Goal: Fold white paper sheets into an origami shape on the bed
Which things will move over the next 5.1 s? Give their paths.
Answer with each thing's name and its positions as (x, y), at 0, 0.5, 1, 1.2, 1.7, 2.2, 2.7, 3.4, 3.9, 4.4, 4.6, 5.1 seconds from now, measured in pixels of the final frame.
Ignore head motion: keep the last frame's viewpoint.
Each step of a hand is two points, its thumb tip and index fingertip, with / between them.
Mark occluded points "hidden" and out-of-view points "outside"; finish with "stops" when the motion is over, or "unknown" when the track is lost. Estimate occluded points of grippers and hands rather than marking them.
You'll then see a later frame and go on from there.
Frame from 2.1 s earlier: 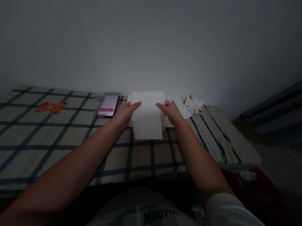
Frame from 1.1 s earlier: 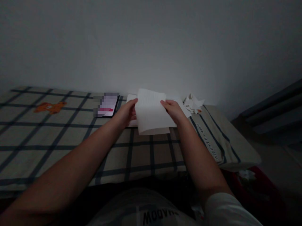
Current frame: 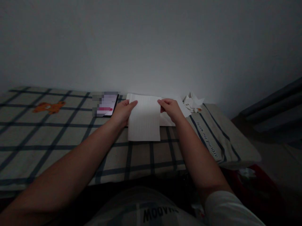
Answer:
white lined paper sheet: (145, 118) (144, 118) (146, 118) (147, 118) (149, 117) (150, 117) (151, 117) (151, 118) (152, 116) (149, 113) (146, 110) (147, 109)
left hand: (138, 102)/(138, 103) (137, 100)/(136, 101) (137, 100)/(135, 103) (137, 100)/(135, 103) (138, 101)/(135, 103) (138, 101)/(134, 104) (136, 100)/(134, 102) (134, 99)/(132, 101) (139, 102)/(136, 105) (135, 100)/(132, 105) (133, 99)/(129, 103) (136, 101)/(133, 104)

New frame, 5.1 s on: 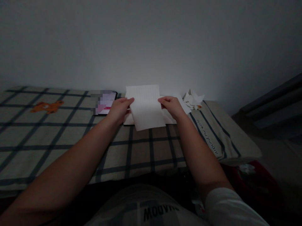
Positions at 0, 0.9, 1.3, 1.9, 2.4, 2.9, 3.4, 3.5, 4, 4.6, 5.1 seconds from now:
white lined paper sheet: (146, 107) (148, 104) (145, 102) (146, 99) (144, 98) (146, 95) (145, 94) (143, 94) (147, 90) stops

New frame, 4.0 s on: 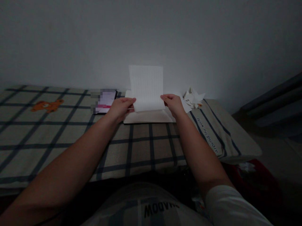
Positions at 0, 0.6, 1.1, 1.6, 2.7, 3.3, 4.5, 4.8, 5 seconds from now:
white lined paper sheet: (147, 89) (149, 87) (148, 87) (146, 83) (145, 90) (143, 122) (144, 131) stops
left hand: (136, 100)/(135, 102) (138, 100)/(134, 105) (137, 100)/(135, 104) (137, 99)/(133, 103) (146, 109)/(145, 113) (143, 103)/(143, 101) (147, 112)/(145, 113) stops
right hand: (160, 96)/(160, 98) (161, 95)/(161, 97) (161, 95)/(161, 98) (159, 98)/(159, 100) (165, 91)/(167, 95) (154, 101)/(157, 103) (150, 107)/(152, 108) stops

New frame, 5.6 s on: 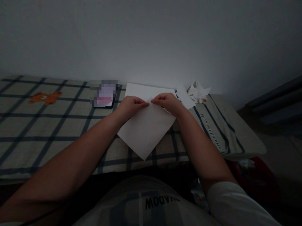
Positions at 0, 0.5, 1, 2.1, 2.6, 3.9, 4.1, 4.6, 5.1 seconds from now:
white lined paper sheet: (146, 127) (146, 127) (146, 126) (143, 115) (145, 110) (146, 109) (146, 109) (147, 108) (147, 105)
left hand: (148, 105)/(146, 107) (148, 104)/(146, 108) (147, 103)/(145, 107) (141, 95)/(138, 98) (136, 91)/(135, 96) (135, 90)/(134, 94) (135, 90)/(134, 94) (136, 91)/(135, 96) (135, 89)/(134, 92)
right hand: (151, 101)/(153, 103) (151, 100)/(154, 104) (151, 99)/(154, 104) (157, 98)/(159, 101) (160, 91)/(162, 93) (160, 87)/(163, 92) (161, 89)/(164, 91) (164, 85)/(165, 91) (158, 92)/(164, 96)

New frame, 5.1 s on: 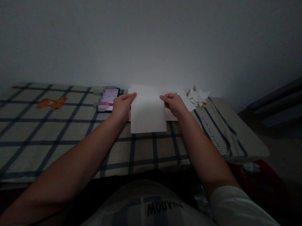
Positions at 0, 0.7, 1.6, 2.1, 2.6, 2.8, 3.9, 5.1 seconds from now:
white lined paper sheet: (148, 109) (151, 107) (150, 104) (152, 103) (150, 99) (151, 98) (149, 95) (147, 90)
left hand: (136, 94)/(136, 97) (140, 100)/(137, 103) (139, 98)/(137, 101) (141, 99)/(137, 103) (139, 99)/(136, 104) stops
right hand: (159, 96)/(164, 100) (161, 94)/(165, 97) (160, 97)/(164, 100) (161, 96)/(164, 100) (160, 95)/(162, 99) (161, 95)/(163, 99) (162, 95)/(163, 98) (164, 91)/(165, 98)

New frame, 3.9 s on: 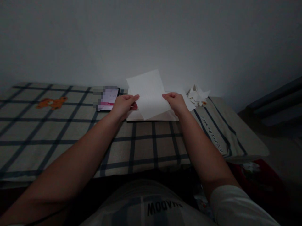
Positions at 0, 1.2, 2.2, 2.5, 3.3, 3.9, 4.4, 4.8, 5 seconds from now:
white lined paper sheet: (149, 95) (147, 90) (146, 88) (145, 88) (144, 86) (143, 85) (148, 92) (148, 94) (151, 96)

